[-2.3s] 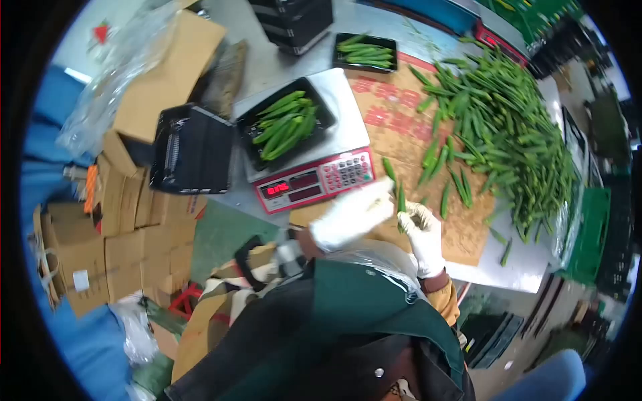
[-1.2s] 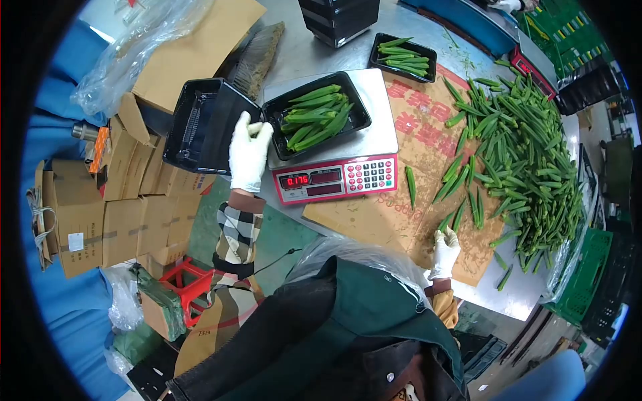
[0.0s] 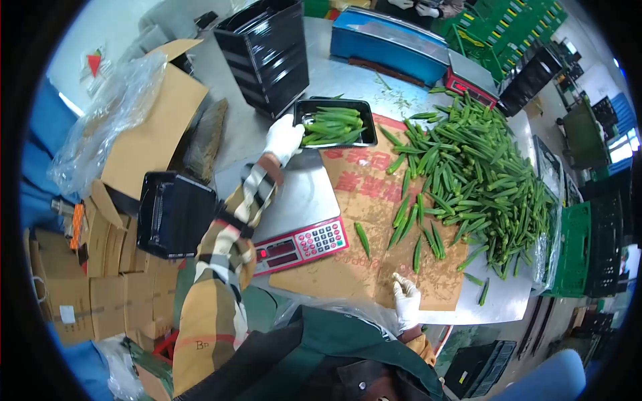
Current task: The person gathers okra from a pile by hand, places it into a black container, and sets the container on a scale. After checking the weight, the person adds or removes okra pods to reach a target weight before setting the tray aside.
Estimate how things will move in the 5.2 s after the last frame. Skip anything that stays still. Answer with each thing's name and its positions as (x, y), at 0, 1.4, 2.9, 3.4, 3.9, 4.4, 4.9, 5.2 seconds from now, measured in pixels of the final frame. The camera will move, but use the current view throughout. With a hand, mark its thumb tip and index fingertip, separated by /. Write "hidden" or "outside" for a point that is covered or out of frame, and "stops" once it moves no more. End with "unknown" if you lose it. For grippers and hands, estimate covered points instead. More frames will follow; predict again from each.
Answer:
batch of loose okra pods: hidden hidden (453, 239) (427, 241) (406, 238) stops
okra pod: hidden hidden hidden hidden hidden hidden (408, 229) (384, 237)
left hand: (301, 126)/(300, 127) (285, 209)/(289, 202) (434, 228)/(441, 213) (380, 292)/(400, 274) (418, 278)/(417, 276) (482, 216)/(479, 203) (352, 270)/(351, 264) (317, 286)/(317, 281)
right hand: (394, 284)/(395, 278) (391, 284)/(390, 278) (443, 237)/(439, 232) (418, 255)/(440, 234) (401, 278)/(412, 259) (402, 276)/(417, 257) (399, 244)/(417, 229) (376, 246)/(385, 244)

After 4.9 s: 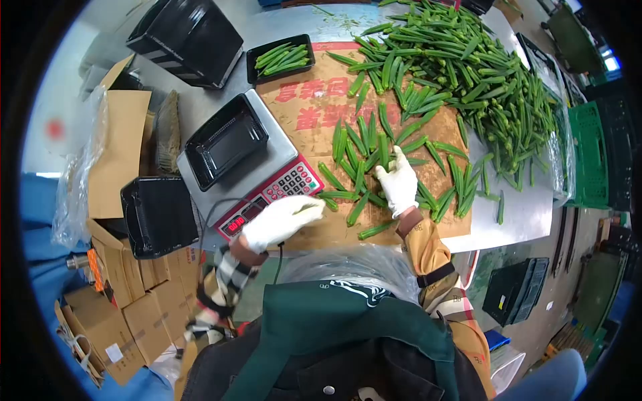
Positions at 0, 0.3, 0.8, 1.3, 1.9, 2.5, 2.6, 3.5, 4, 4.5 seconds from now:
okra pod: (384, 150) (361, 167) (465, 272) hidden hidden hidden hidden hidden hidden hidden
bunch of okra pods: hidden hidden hidden (346, 144) (337, 135) (353, 185) (351, 175) (364, 213) (361, 188) (378, 177)
handful of okra pods: hidden hidden hidden (409, 200) (399, 193) (375, 188) (388, 187) (375, 226) (402, 208) (414, 198)
left hand: (318, 213)/(321, 206) (294, 239)/(297, 234) (326, 219)/(329, 215) (314, 131)/(321, 130) (339, 142)/(335, 133) (347, 190)/(354, 180) (336, 181)/(347, 170) (358, 219)/(361, 203) (349, 186)/(354, 177) (372, 192)/(373, 176)
right hand: (377, 169)/(396, 148) (354, 179)/(365, 175) (463, 275)/(476, 264) (434, 214)/(443, 199) (405, 202)/(407, 190) (375, 205)/(379, 184) (387, 200)/(396, 179) (378, 237)/(381, 223) (405, 216)/(412, 206) (407, 210)/(414, 198)

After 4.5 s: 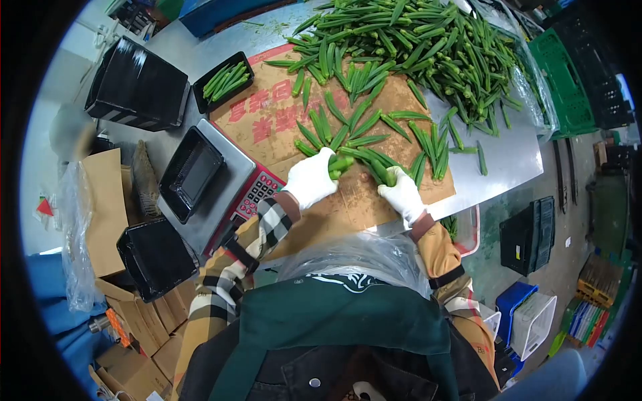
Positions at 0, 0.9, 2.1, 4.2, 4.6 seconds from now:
black plastic tray: (192, 173) (192, 173) (193, 186) (211, 70) (211, 70)
bunch of okra pods: (339, 163) (150, 189) (161, 206) (210, 69) (210, 69)
left hand: (336, 180)/(333, 164) (150, 157)/(166, 148) (188, 213)/(184, 208) (140, 244)/(137, 240) (121, 266)/(118, 262)
right hand: (378, 187)/(383, 174) (161, 160)/(174, 159) (223, 187)/(197, 164) (347, 202)/(353, 202) (347, 203)/(351, 201)

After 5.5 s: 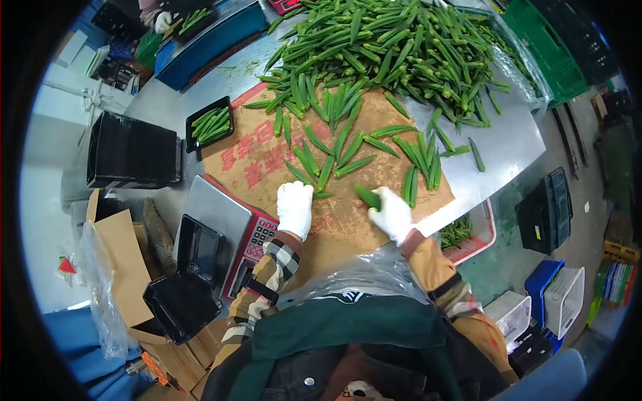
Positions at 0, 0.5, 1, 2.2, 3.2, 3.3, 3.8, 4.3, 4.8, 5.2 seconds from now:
bunch of okra pods: (306, 190) (285, 169) (297, 188) (359, 177) (364, 202) (360, 215) (320, 218) (182, 257) (208, 247) (208, 247)
handful of okra pods: (369, 197) (403, 181) (386, 203) (436, 170) (385, 202) hidden hidden hidden hidden hidden
left hand: (309, 202)/(309, 195) (294, 171)/(286, 172) (296, 181)/(304, 176) (357, 181)/(357, 168) (362, 201)/(367, 190) (369, 217)/(368, 197) (297, 231)/(319, 212) (161, 290)/(166, 247) (167, 275)/(155, 264) (174, 289)/(167, 283)
right hand: (375, 206)/(377, 191) (394, 191)/(411, 174) (391, 208)/(375, 191) (429, 176)/(439, 170) (378, 192)/(375, 185) (370, 197)/(360, 195) (335, 222)/(321, 209) (348, 238)/(340, 230) (349, 237)/(345, 232) (365, 228)/(362, 229)

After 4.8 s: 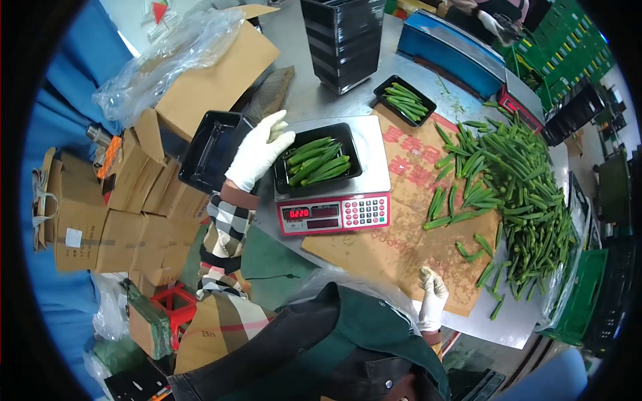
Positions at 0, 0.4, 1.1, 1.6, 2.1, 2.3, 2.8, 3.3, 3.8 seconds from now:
black plastic tray: (317, 157) (317, 157) (317, 157) (317, 157) (317, 157) (317, 157) (334, 163) (353, 176) (416, 92)
bunch of okra pods: (318, 160) (318, 160) (318, 160) (318, 160) (318, 160) (318, 160) (334, 168) (354, 179) (415, 93)
okra pod: (453, 219) (453, 219) (453, 219) (453, 219) (453, 219) (453, 219) (445, 213) (379, 165) (362, 180)
left hand: (291, 138)/(285, 116) (265, 150)/(261, 138) (284, 151)/(284, 145) (302, 147)/(300, 146) (256, 193)/(255, 194) (256, 190)/(261, 187) (306, 170)/(303, 149) (294, 155)/(294, 158) (282, 147)/(287, 159)
right hand: (426, 275)/(424, 269) (417, 278)/(414, 277) (418, 277)/(415, 276) (419, 276)/(416, 275) (418, 277)/(414, 277) (426, 268)/(423, 266) (427, 238)/(434, 233) (409, 193)/(407, 182) (419, 272)/(420, 264)

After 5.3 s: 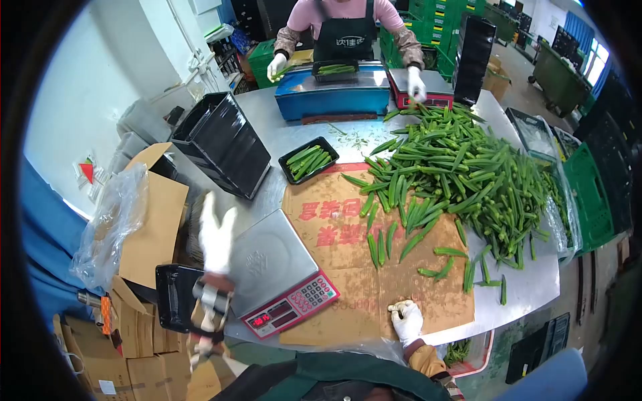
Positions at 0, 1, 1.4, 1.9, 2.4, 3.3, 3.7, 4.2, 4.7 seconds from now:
black plastic tray: hidden (247, 261) (261, 250) stops
small green okra scraps: (353, 138) (353, 138) (353, 138) (348, 138) (362, 141) (354, 156) (347, 149) (488, 294) hidden
left hand: (231, 212)/(211, 195) (252, 287)/(247, 281) (330, 129)/(335, 130) (339, 125)/(323, 122) (369, 140)/(360, 127) (359, 155)/(357, 153) (352, 149)/(351, 151) (476, 293)/(479, 290) (373, 271)/(373, 252)
right hand: (394, 312)/(393, 311) (413, 299)/(411, 297) (432, 294)/(432, 290) (432, 290)/(432, 285) (433, 286)/(431, 282) (429, 294)/(429, 289) (429, 295)/(429, 291) (429, 296)/(429, 290) (427, 312)/(429, 296)

